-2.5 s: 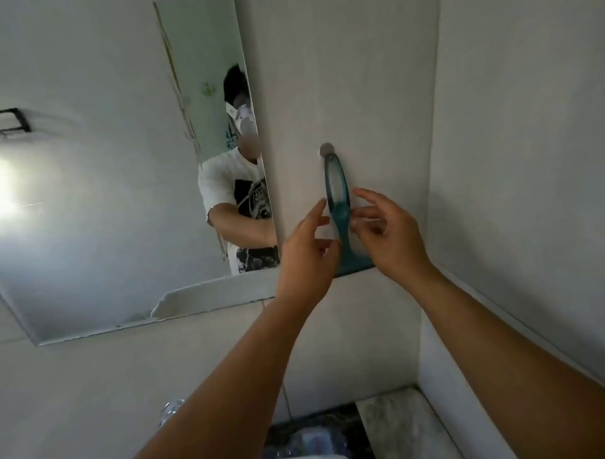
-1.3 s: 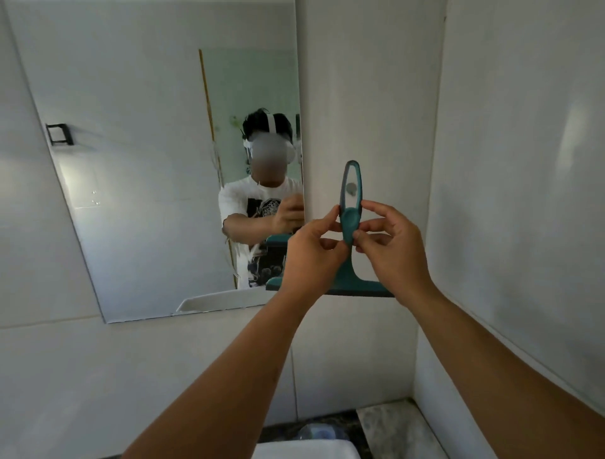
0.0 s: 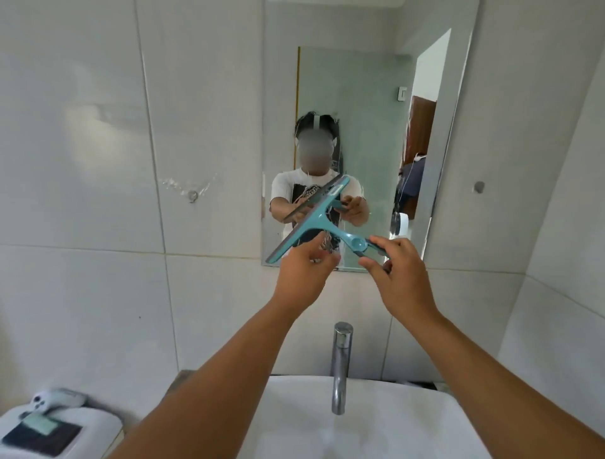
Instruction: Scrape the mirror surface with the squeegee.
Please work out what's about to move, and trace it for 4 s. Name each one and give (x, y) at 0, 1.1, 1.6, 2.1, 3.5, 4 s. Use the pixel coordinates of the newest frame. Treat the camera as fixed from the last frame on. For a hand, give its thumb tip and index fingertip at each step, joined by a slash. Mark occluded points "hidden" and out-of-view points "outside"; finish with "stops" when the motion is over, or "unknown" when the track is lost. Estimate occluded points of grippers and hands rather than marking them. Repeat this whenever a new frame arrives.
teal squeegee: (329, 225) (340, 216) (327, 110) (289, 48) (316, 28) (356, 25)
left hand: (338, 251)/(335, 234) (321, 247)/(326, 233) (271, 233)/(263, 192) (271, 218)/(261, 168) stops
right hand: (361, 257)/(371, 234) (334, 245)/(349, 226) (341, 133)/(346, 109) (313, 61)/(307, 38) (346, 33)/(330, 15) (383, 33)/(371, 15)

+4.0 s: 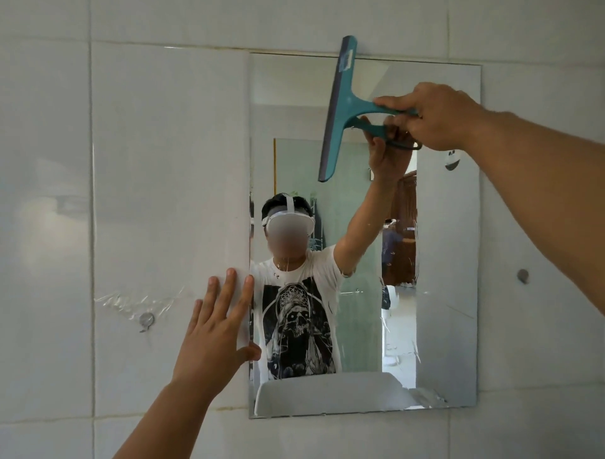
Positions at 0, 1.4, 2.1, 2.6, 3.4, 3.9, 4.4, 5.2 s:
teal squeegee: (364, 107) (417, 124) (432, 177) (410, 220) (320, 257) (329, 286) (371, 288) (416, 293)
right hand: (395, 114)/(376, 97) (447, 137)/(430, 110) (437, 197)/(442, 170) (395, 234)/(416, 218) (300, 279)/(327, 253) (335, 321)/(340, 279) (399, 308)/(380, 273) (444, 316)/(427, 282)

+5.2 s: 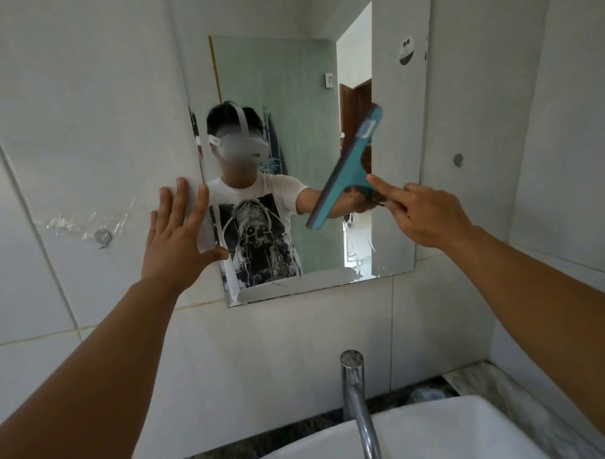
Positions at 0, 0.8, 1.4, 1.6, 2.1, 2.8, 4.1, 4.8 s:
teal squeegee: (365, 182) (376, 259) (288, 277) (276, 278) (273, 291) (290, 301) (378, 281) (380, 280)
left hand: (227, 253)/(199, 186) (230, 249)/(202, 186) (209, 184)/(205, 133) (208, 185)/(204, 135) (206, 186)/(204, 137) (222, 213)/(204, 141) (221, 212)/(203, 151) (228, 263)/(213, 209)
right hand: (388, 199)/(374, 170) (360, 277)/(378, 256) (263, 287)/(293, 270) (250, 287)/(282, 271) (252, 313)/(277, 287) (293, 331)/(297, 292) (406, 298)/(386, 274) (408, 295)/(388, 274)

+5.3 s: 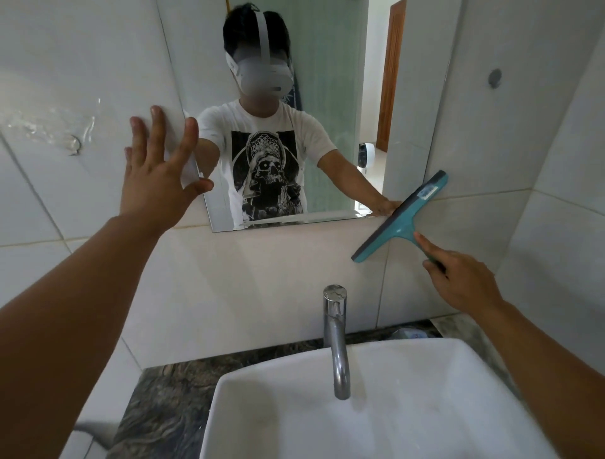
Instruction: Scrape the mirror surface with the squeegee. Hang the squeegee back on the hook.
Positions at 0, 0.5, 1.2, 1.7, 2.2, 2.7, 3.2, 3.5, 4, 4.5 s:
teal squeegee: (413, 237) (416, 281) (366, 354) outside outside (289, 453) (443, 323) (503, 242) (503, 156) (487, 157)
left hand: (210, 182)/(189, 119) (229, 196)/(210, 146) (329, 425)/(322, 339) outside/(225, 452) outside (295, 457)/(275, 403) (431, 298)/(420, 267) (493, 224)/(483, 198) (498, 142)/(492, 119) (478, 152)/(475, 126)
right hand: (427, 260)/(418, 231) (417, 303)/(418, 274) (397, 393)/(379, 346) outside outside/(185, 395) (294, 390)/(302, 335) (455, 285)/(453, 250) (513, 211)/(511, 187) (515, 129)/(515, 110) (497, 135)/(499, 117)

